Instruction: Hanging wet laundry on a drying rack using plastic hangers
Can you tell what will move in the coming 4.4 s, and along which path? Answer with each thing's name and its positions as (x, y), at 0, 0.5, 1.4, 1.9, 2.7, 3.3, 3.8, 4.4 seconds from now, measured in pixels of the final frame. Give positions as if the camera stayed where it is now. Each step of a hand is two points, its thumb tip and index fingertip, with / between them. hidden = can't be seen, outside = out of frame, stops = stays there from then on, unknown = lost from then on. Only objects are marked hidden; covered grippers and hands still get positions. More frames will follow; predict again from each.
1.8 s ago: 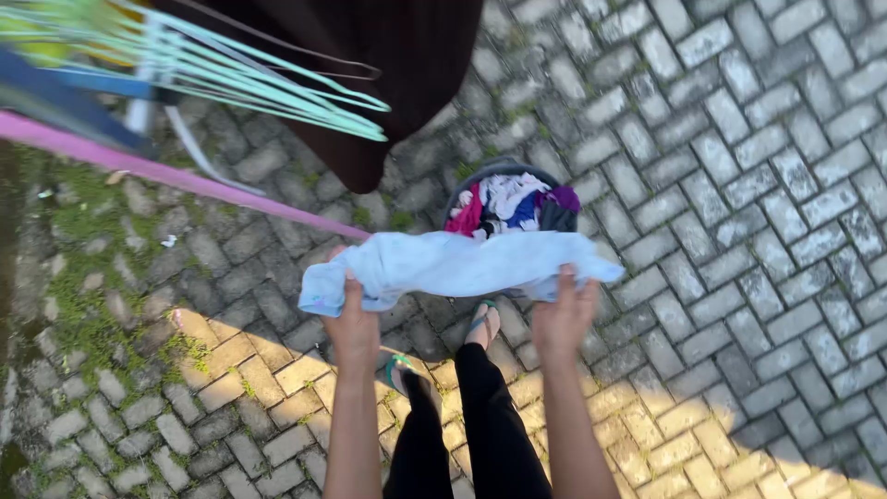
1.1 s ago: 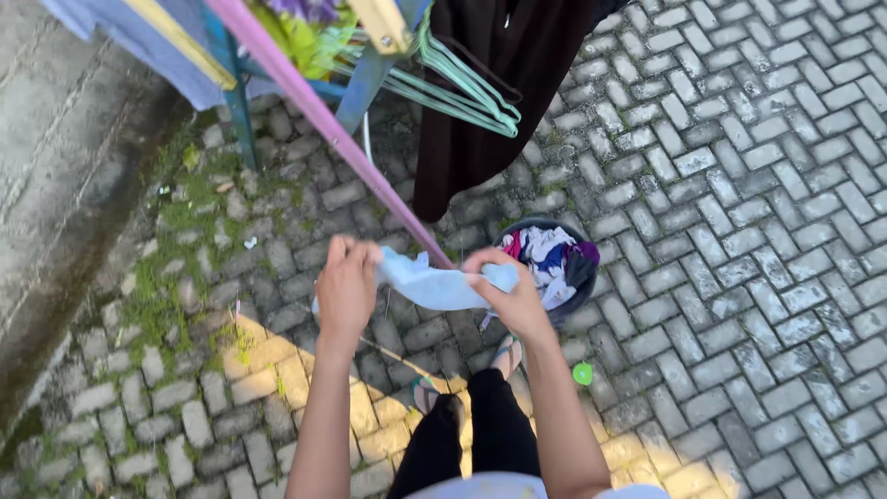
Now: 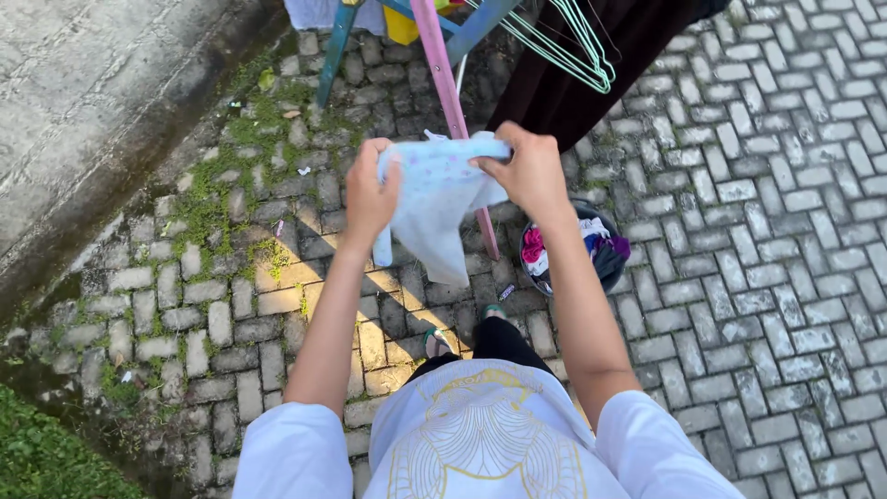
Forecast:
light blue small shirt: (437, 201) (421, 204) (354, 243) (369, 259) (351, 232) (323, 197) (283, 181) (281, 212)
thin white wire hanger: hidden hidden (432, 235) (437, 244) (401, 216) (405, 124) (350, 124) (307, 152)
left hand: (393, 164)/(390, 149) (364, 201)/(362, 189) (337, 251)/(341, 246) (352, 276)/(356, 277) (344, 239)/(346, 233) (312, 202)/(310, 185) (180, 182)/(178, 151) (183, 184)/(182, 172)
right hand: (480, 166)/(496, 145) (462, 170)/(468, 160) (443, 266)/(446, 260) (427, 245)/(429, 238) (407, 221)/(407, 221) (416, 131)/(397, 152) (323, 134)/(354, 147) (311, 153)/(341, 150)

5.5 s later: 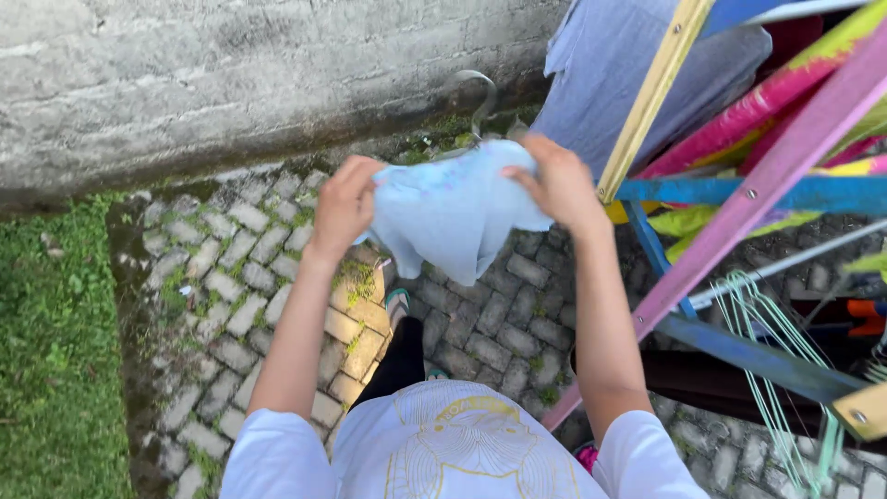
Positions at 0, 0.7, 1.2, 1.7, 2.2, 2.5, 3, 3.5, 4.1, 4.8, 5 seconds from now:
light blue small shirt: (450, 208) (395, 69) (449, 25) outside outside outside outside outside outside outside outside
thin white wire hanger: (474, 139) outside outside outside outside outside outside outside outside outside outside
left hand: (371, 180)/(390, 173) (325, 0)/outside outside outside outside outside outside outside outside outside outside
right hand: (500, 171)/(516, 153) (486, 16)/(478, 13) outside outside outside outside outside outside outside outside outside

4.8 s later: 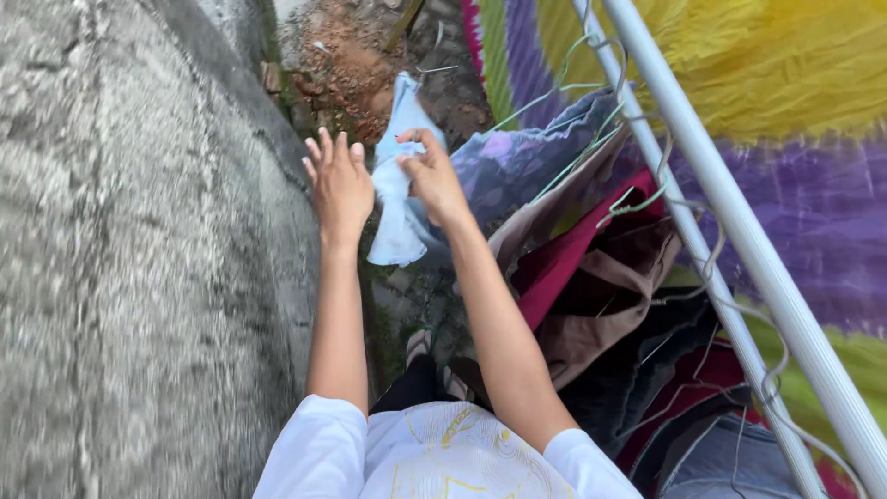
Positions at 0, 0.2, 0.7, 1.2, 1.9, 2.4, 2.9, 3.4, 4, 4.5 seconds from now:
light blue small shirt: (402, 173) (389, 136) (457, 95) (512, 84) (506, 103) (506, 103) (506, 103) hidden hidden hidden
thin white wire hanger: (416, 118) (416, 83) (494, 31) (561, 35) hidden hidden hidden hidden hidden hidden
left hand: (357, 148)/(343, 135) (344, 108)/(332, 97) (378, 57)/(370, 49) (428, 73)/(423, 64) (471, 192)/(451, 147) (438, 347)/(406, 311) outside/(420, 458) outside outside outside
right hand: (403, 160)/(404, 141) (405, 119)/(407, 101) (463, 58)/(472, 45) (447, 91)/(481, 74) (488, 217)/(513, 184) (461, 307)/(477, 271) outside/(489, 450) outside outside outside

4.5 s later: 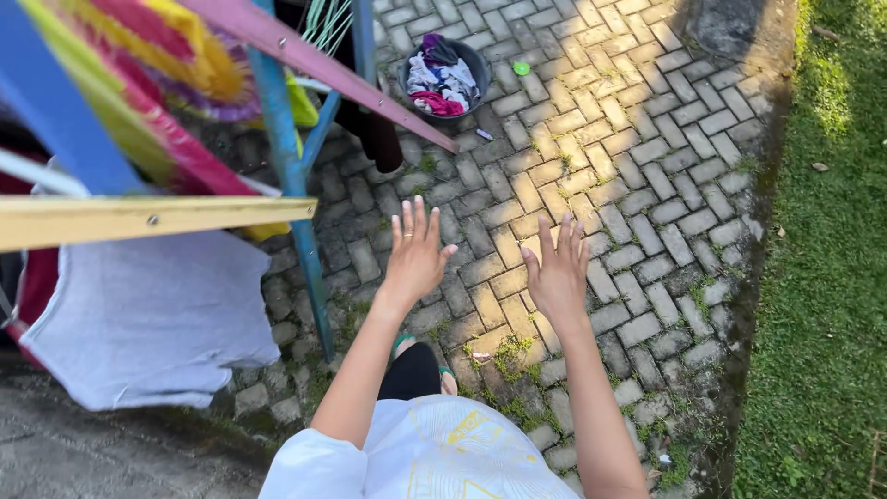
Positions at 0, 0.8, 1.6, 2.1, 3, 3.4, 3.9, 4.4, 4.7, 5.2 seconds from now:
white shirt with turquoise collar: (455, 80) (455, 80) (455, 80) (455, 80) (455, 80) (455, 80) (455, 80) (448, 19) outside outside
left hand: (456, 250)/(435, 212) (490, 90)/(479, 62) outside outside (457, 4)/(437, 1) (445, 67)/(432, 74) (438, 81)/(425, 83) (430, 28)/(441, 48) outside outside
right hand: (522, 249)/(541, 218) (536, 106)/(554, 79) outside outside outside (438, 67)/(430, 65) (429, 95)/(426, 93) outside outside outside

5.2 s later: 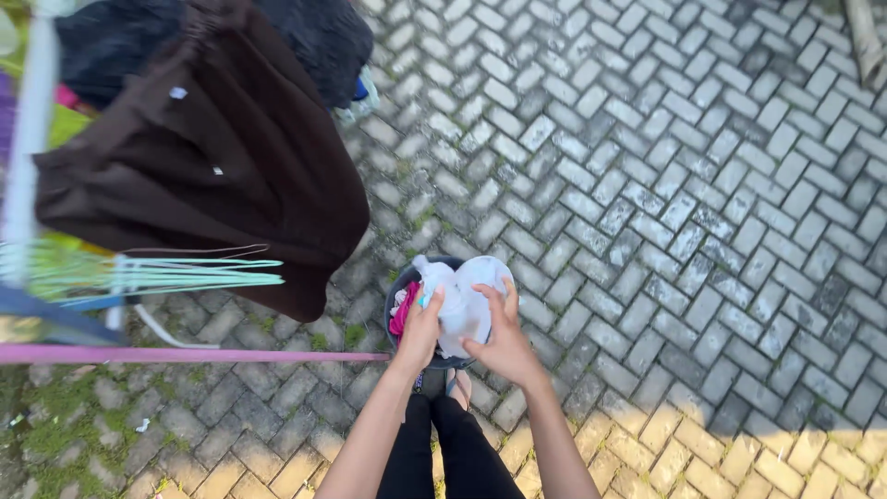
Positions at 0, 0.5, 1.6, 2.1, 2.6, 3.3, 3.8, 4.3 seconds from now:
white shirt with turquoise collar: (464, 302) (455, 325) (476, 337) (449, 332) (394, 390) outside outside outside
left hand: (447, 281)/(435, 275) (451, 298)/(410, 281) (430, 337)/(421, 330) (364, 330)/(366, 318) (311, 408)/(322, 379) outside outside outside
right hand: (462, 340)/(476, 289) (498, 312)/(489, 301) (500, 309)/(506, 300) (515, 312)/(503, 308) (460, 396)/(445, 382) outside/(242, 498) outside/(287, 476) (390, 398)/(391, 392)

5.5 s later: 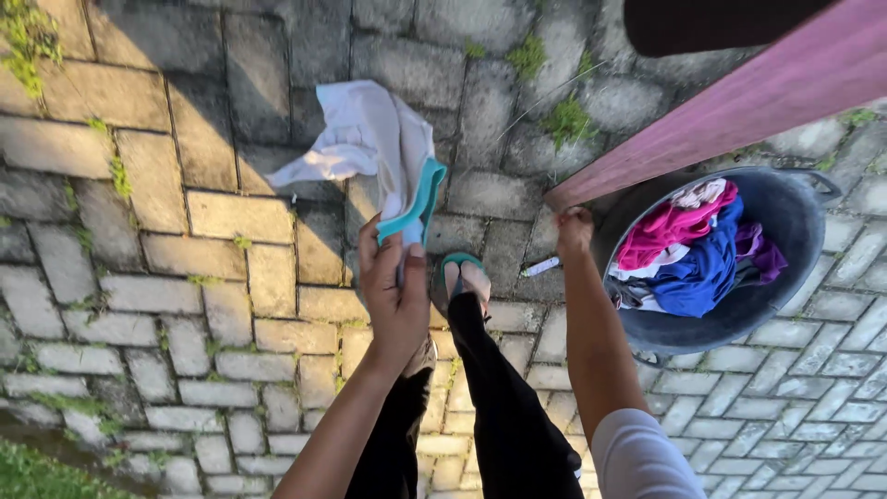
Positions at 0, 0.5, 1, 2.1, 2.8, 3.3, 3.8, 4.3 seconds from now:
white shirt with turquoise collar: (377, 155) (381, 135) (336, 260) hidden hidden hidden hidden hidden
thin grey wire hanger: (547, 139) (640, 85) hidden hidden hidden hidden hidden hidden
left hand: (413, 247)/(413, 217) (425, 222)/(436, 194) (420, 372)/(397, 316) unknown
right hand: (570, 208)/(572, 208) (664, 138)/(660, 137) outside/(883, 180) unknown

